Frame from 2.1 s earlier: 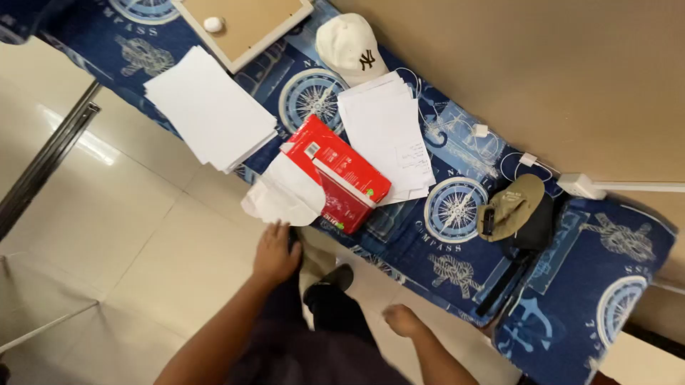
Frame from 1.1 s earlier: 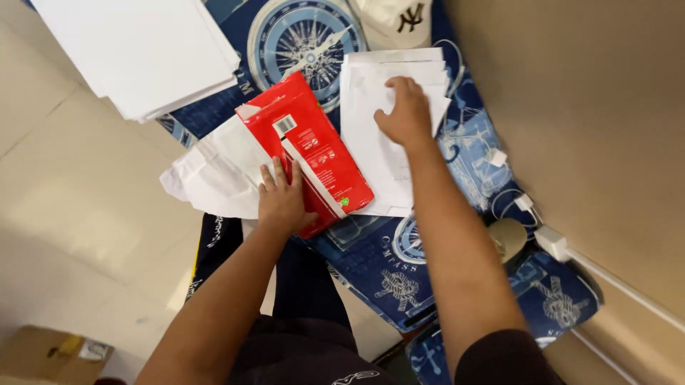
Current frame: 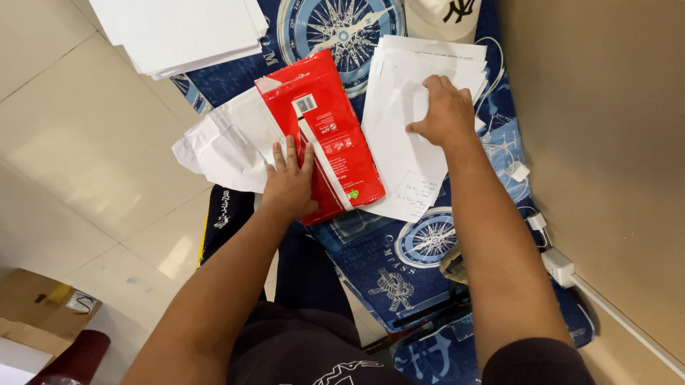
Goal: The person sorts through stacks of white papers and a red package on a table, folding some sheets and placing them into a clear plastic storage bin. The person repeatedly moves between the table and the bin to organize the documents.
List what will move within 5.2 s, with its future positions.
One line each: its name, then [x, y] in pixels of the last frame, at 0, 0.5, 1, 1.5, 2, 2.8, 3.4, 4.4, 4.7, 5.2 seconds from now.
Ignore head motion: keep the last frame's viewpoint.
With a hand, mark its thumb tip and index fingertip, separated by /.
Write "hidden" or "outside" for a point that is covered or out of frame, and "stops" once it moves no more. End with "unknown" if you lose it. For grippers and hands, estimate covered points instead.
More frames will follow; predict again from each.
red paper ream wrapper: [318, 138] [318, 138] [318, 138] [318, 138] [318, 138] [318, 138] [318, 138] [318, 138] [318, 138] [312, 156]
white sheets with handwritten notes: [405, 152] [411, 168] [390, 287] [261, 351] [274, 301] [310, 187] [312, 171] [333, 162] [193, 140] [203, 114]
left hand: [314, 206]/[308, 144] [313, 206]/[308, 141] [357, 348]/[402, 316] outside outside [312, 245]/[317, 235] [263, 188]/[249, 179] [255, 192]/[271, 172] [161, 171]/[171, 173] [155, 137]/[164, 135]
right hand: [408, 133]/[426, 88] [422, 143]/[426, 127] outside/[428, 380] outside outside [347, 236]/[345, 229] [327, 189]/[351, 178] [344, 195]/[344, 170] [294, 118]/[280, 88] [287, 110]/[286, 108]

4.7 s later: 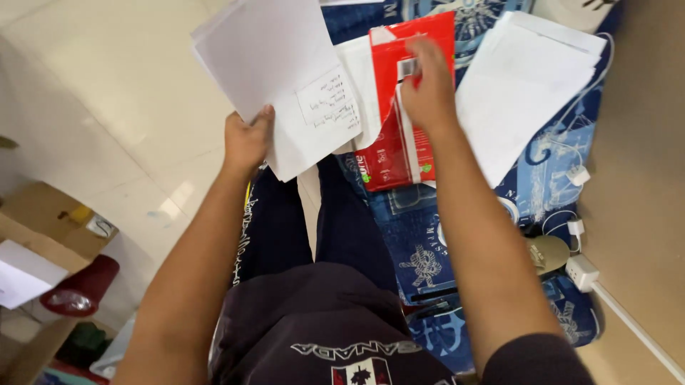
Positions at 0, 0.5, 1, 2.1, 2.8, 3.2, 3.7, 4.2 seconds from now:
red paper ream wrapper: [401, 107] [388, 117] [406, 136] [417, 117] [413, 111] [406, 106] [408, 102] [405, 98]
white sheets with handwritten notes: [284, 80] [298, 53] [389, 71] [384, 77] [384, 86] [374, 81] [379, 72] [382, 77]
left hand: [271, 105]/[273, 109] [277, 68]/[277, 68] [364, 86]/[362, 91] [376, 116]/[366, 120] [383, 121]/[369, 116] [376, 115]/[369, 110] [367, 80]/[360, 87] [374, 82]/[373, 85]
right hand: [411, 77]/[410, 42] [412, 67]/[413, 64] [451, 75]/[448, 78] [429, 58]/[426, 61] [419, 48]/[413, 42] [420, 48]/[411, 38] [418, 42]/[411, 36] [422, 40]/[414, 34]

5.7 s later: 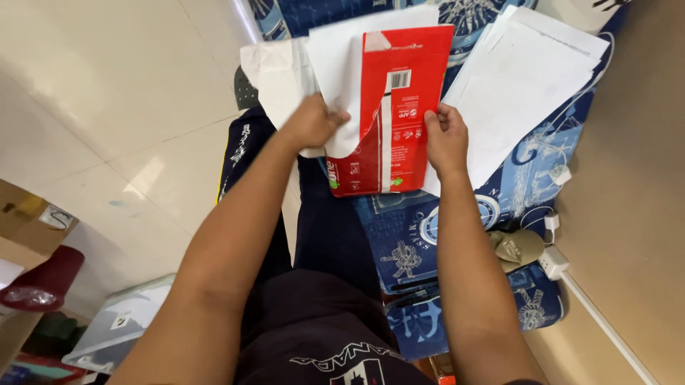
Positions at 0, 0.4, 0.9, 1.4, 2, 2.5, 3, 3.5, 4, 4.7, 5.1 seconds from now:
red paper ream wrapper: [387, 113] [384, 119] [379, 133] [384, 132] [384, 132] [384, 132] [384, 132] [384, 132] [384, 132] [374, 142] [372, 173]
white sheets with handwritten notes: [342, 70] [353, 81] [354, 100] [349, 106] stops
small blank white sheets: hidden hidden hidden [471, 136] [471, 136] [471, 136] [469, 143] [468, 151] [465, 176] [294, 80] [390, 85]
left hand: [347, 114]/[333, 112] [352, 121]/[345, 106] [349, 122]/[334, 126] [349, 107]/[333, 120] [465, 173]/[459, 129] [445, 154]/[464, 125] [442, 151]/[456, 125] [439, 152]/[448, 125] [450, 177]/[445, 165] [269, 91]/[269, 76] [362, 80]/[366, 74]
right hand: [428, 111]/[430, 105] [425, 101]/[440, 65] [425, 98]/[448, 68] [456, 150]/[482, 143] [519, 155]/[520, 158] [527, 147]/[510, 149] [505, 128]/[526, 123] [484, 164]/[504, 152] [473, 189]/[475, 184] [400, 87]/[405, 77] [437, 136]/[437, 137]

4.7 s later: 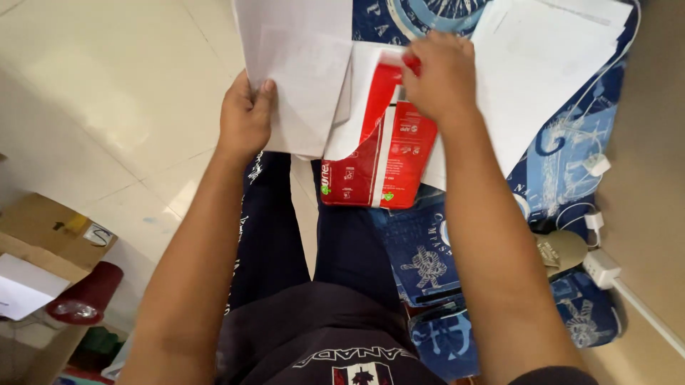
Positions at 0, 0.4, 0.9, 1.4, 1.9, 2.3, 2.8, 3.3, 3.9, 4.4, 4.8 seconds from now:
red paper ream wrapper: [385, 134] [383, 163] [401, 136] [419, 130] stops
small blank white sheets: [300, 75] [397, 70] [380, 112] hidden hidden hidden hidden hidden hidden hidden hidden
stapled bundle of white papers: [530, 86] [530, 86] [530, 86] [530, 86] [512, 100] [515, 100] [502, 141] [526, 346] [552, 381] [446, 242] [422, 230]
left hand: [272, 82]/[273, 69] [364, 64]/[370, 60] [365, 147]/[360, 154] [395, 136]/[380, 137] [440, 146]/[406, 151] [445, 147]/[408, 146] [440, 146]/[404, 148] [457, 383]/[505, 301] outside [404, 275]/[432, 252] [400, 239]/[421, 218]
right hand: [406, 71]/[411, 59] [448, 115]/[447, 116] [434, 81]/[434, 76] [516, 66]/[567, 5] [516, 73]/[552, 34] [516, 75]/[555, 21] [542, 139]/[541, 122] outside outside/[599, 357] [459, 226]/[464, 209] [446, 236]/[447, 218]

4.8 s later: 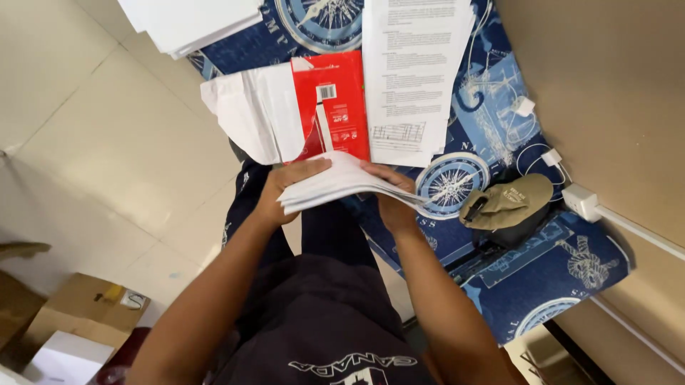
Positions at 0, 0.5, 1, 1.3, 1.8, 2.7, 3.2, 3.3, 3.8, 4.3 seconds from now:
red paper ream wrapper: [330, 115] [330, 115] [330, 115] [330, 115] [330, 115] [330, 115] [330, 115] [330, 115] [330, 115] [302, 120]
stapled bundle of white papers: [348, 184] [347, 163] [336, 152] [334, 118] [197, 82] [211, 70] [237, 82] [237, 82] [250, 100] [167, 114]
printed document with round logos: [412, 77] [412, 77] [412, 77] [412, 77] [412, 77] [409, 55] [411, 92] [415, 84] [390, 66] [390, 66]
left hand: [320, 188]/[327, 165] [326, 177]/[333, 151] [310, 164]/[317, 136] [301, 140]/[303, 130] [201, 106]/[209, 108] [223, 118]/[226, 120] [241, 120]/[242, 120] [243, 124]/[241, 123] [238, 132]/[241, 131] [167, 143]/[170, 138]
right hand: [365, 182]/[365, 170] [366, 167]/[366, 149] [368, 142]/[363, 137] [361, 133]/[360, 125] [362, 71]/[385, 50] [438, 35]/[459, 39] [452, 75]/[467, 67] [451, 74]/[462, 70] [320, 123]/[305, 123] [296, 80]/[296, 46]

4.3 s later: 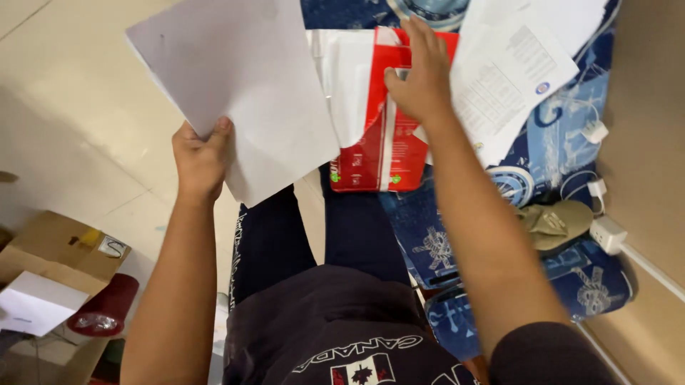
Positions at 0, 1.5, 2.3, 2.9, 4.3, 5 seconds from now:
red paper ream wrapper: [385, 115] [405, 139] [403, 135] [406, 131] [383, 128] [321, 265]
stapled bundle of white papers: [246, 91] [415, 57] [411, 60] [389, 97] hidden hidden
left hand: [225, 119]/[226, 112] [384, 68]/[383, 66] [387, 98]/[386, 102] [381, 139]/[362, 132] [347, 119]/[329, 108] [275, 354]/[257, 329]
right hand: [391, 66]/[405, 23] [455, 81]/[454, 82] [449, 72]/[442, 70] [453, 67]/[450, 55] [409, 134]/[411, 120] [347, 280]/[322, 240]

